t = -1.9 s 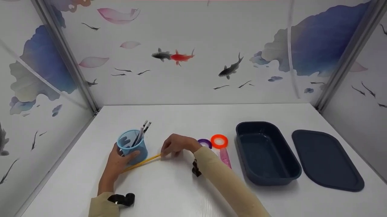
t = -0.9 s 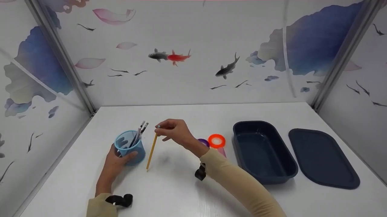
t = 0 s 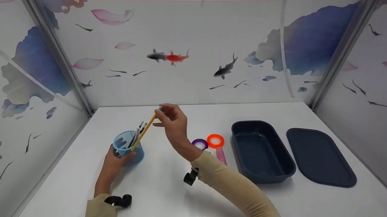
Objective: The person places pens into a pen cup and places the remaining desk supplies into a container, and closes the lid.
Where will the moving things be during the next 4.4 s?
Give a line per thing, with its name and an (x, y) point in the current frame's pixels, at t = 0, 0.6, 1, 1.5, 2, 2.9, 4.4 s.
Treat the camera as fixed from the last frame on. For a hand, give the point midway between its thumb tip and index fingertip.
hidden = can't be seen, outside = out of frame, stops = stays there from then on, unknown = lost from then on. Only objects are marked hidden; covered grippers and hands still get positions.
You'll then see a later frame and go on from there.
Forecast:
yellow pencil: (145, 130) (145, 126) (141, 130) (136, 139) (135, 141) (143, 140) (143, 140)
right hand: (161, 110) (165, 108) (159, 113) (148, 127) (145, 134) (178, 126) (259, 123)

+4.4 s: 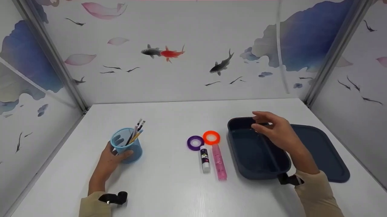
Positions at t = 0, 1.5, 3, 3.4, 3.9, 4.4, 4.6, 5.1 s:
right hand: (254, 120) (277, 135) stops

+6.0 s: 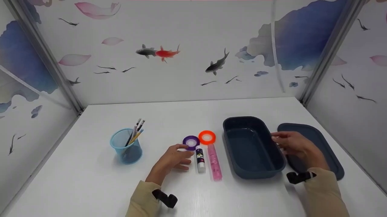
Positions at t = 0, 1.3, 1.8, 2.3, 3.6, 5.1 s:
black and white glue stick: (200, 159) (201, 159) (200, 159) (199, 159) (212, 145) (261, 149)
left hand: (193, 150) (204, 150) (204, 152) (204, 152) (214, 137) (263, 141)

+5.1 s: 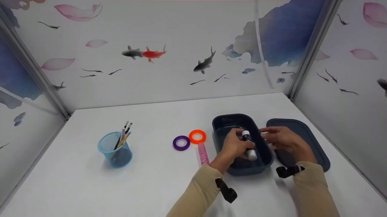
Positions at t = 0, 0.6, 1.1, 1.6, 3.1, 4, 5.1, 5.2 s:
black and white glue stick: (249, 145) (245, 151) (256, 151) stops
left hand: (251, 138) (247, 144) (247, 140) (242, 137) (204, 144) (207, 149) stops

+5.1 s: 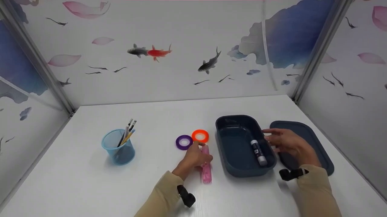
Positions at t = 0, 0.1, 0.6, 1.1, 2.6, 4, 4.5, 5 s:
pink glue tube: (206, 164) (206, 163) (208, 162) (215, 152) (246, 149) hidden (251, 155) (252, 155)
left hand: (211, 152) (210, 152) (212, 148) (217, 139) (246, 138) unknown

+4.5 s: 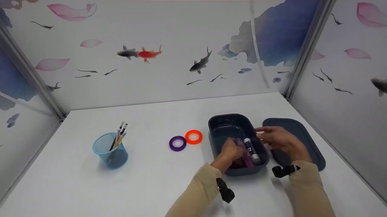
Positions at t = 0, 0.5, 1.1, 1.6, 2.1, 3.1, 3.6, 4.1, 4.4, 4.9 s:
left hand: (242, 147) (240, 138) (226, 130) (205, 127) (188, 127) (182, 136) (182, 141) (182, 141) (183, 140) (186, 139)

